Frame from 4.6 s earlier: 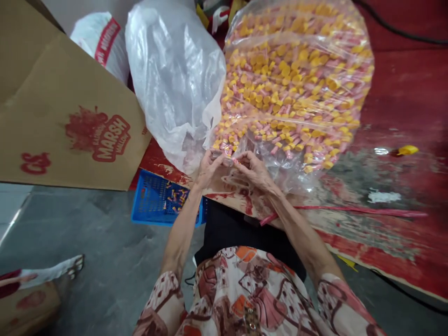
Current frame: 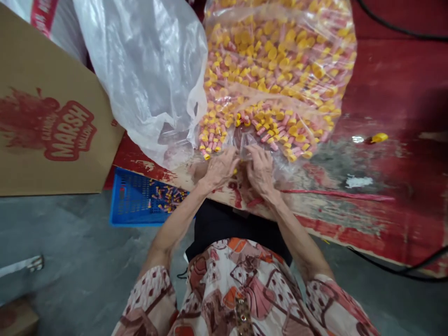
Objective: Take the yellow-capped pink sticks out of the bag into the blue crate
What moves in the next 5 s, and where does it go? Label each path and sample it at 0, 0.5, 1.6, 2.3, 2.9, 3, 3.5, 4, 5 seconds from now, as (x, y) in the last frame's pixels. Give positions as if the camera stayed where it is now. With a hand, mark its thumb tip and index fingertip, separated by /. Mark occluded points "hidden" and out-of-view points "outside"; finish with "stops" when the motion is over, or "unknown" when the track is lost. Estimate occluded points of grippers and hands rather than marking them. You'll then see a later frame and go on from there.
left hand: (236, 158)/(238, 156) (239, 163)/(239, 163) (183, 147)/(180, 140) (235, 158)/(242, 149) (239, 161)/(245, 163) (240, 163)/(244, 164) (194, 178)/(198, 175) (177, 133)/(178, 126) (223, 157)/(227, 150)
right hand: (250, 160)/(243, 147) (270, 151)/(264, 144) (246, 145)/(242, 144) (253, 146)/(250, 148) (261, 142)/(255, 138) (255, 131)/(251, 128) (245, 117)/(246, 119) (233, 153)/(234, 152) (242, 126)/(238, 122)

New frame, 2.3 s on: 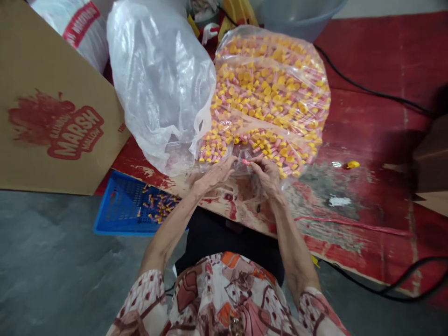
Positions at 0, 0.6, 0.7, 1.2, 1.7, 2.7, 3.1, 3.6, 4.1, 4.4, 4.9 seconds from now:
yellow-capped pink stick: hidden hidden hidden hidden (232, 165) hidden hidden (179, 187) stops
yellow-capped pink stick: hidden hidden hidden hidden hidden hidden hidden hidden (233, 163) (222, 170) (237, 167)
left hand: (232, 172)/(239, 164) (235, 176)/(241, 178) (236, 177)/(240, 179) (191, 188)/(195, 186) (180, 144)/(182, 138) (221, 170)/(225, 164) (169, 185)/(171, 185) (172, 134)/(178, 130) (179, 143)/(176, 141) (215, 162)/(217, 159) (222, 159)/(225, 160)
right hand: (249, 162)/(246, 164) (256, 160)/(251, 156) (251, 150)/(247, 147) (243, 137)/(244, 139) (231, 168)/(232, 167) (240, 145)/(237, 141) (236, 148)/(231, 144) (239, 147)/(239, 147) (229, 164)/(229, 165) (220, 169)/(226, 169) (235, 167)/(239, 168)

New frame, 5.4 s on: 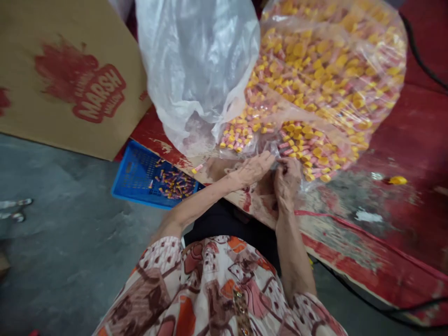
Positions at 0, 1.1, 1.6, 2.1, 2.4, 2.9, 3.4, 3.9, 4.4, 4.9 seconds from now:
yellow-capped pink stick: hidden hidden hidden hidden hidden (263, 152) (239, 163) hidden hidden hidden
left hand: (261, 165)/(268, 169) (198, 145)/(204, 141) unknown
right hand: (281, 168)/(276, 162) (280, 169)/(280, 167) (278, 165)/(275, 167) (270, 136)/(272, 128) (276, 148)/(280, 135) (261, 153)/(265, 153) (251, 167)/(249, 171) (283, 148)/(281, 138) (275, 137)/(273, 137) (297, 139)/(298, 125)

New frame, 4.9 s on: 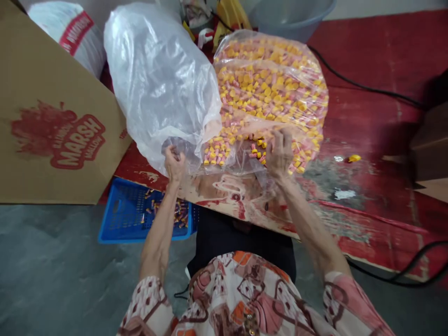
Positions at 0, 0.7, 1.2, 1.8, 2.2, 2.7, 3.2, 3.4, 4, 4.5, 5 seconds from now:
yellow-capped pink stick: hidden hidden hidden (241, 161) (235, 168) (221, 171) hidden hidden hidden hidden hidden
left hand: (181, 149)/(177, 145) (227, 167)/(231, 163) (247, 169)/(251, 169) (204, 188)/(206, 187) (186, 158)/(184, 148) (219, 169)/(213, 167) (228, 167)/(229, 165) (219, 176)/(219, 171) (238, 237)/(244, 235) (237, 166)/(240, 165) (237, 167)/(238, 162)
right hand: (268, 143)/(266, 131) (247, 161)/(247, 162) (266, 167)/(260, 161) (239, 164)/(238, 164) (234, 170)/(235, 172) (224, 162)/(225, 174) (260, 161)/(254, 158) (261, 160)/(257, 158) (266, 156)/(261, 154) (263, 158)/(260, 152) (257, 149)/(261, 153)

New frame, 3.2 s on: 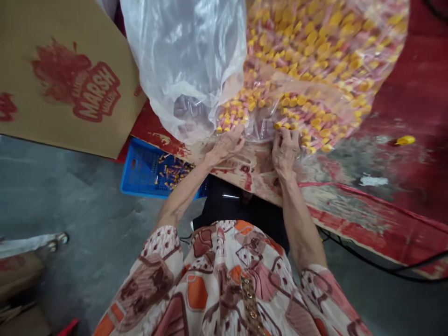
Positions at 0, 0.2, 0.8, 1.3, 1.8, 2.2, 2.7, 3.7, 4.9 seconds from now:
yellow-capped pink stick: hidden hidden hidden hidden (283, 122) (247, 140) (219, 142) (171, 144) (171, 144)
left hand: (240, 137)/(241, 136) (229, 145)/(230, 141) (239, 207)/(245, 206) (250, 138)/(254, 137) (251, 137)/(253, 132) (247, 137)/(243, 140) unknown
right hand: (277, 133)/(272, 131) (279, 133)/(274, 131) (286, 129)/(281, 127) (282, 130)/(279, 124) (277, 117)/(281, 124) (267, 131)/(261, 138) (280, 121)/(274, 124) (238, 141)/(235, 141) (242, 129)/(240, 133)

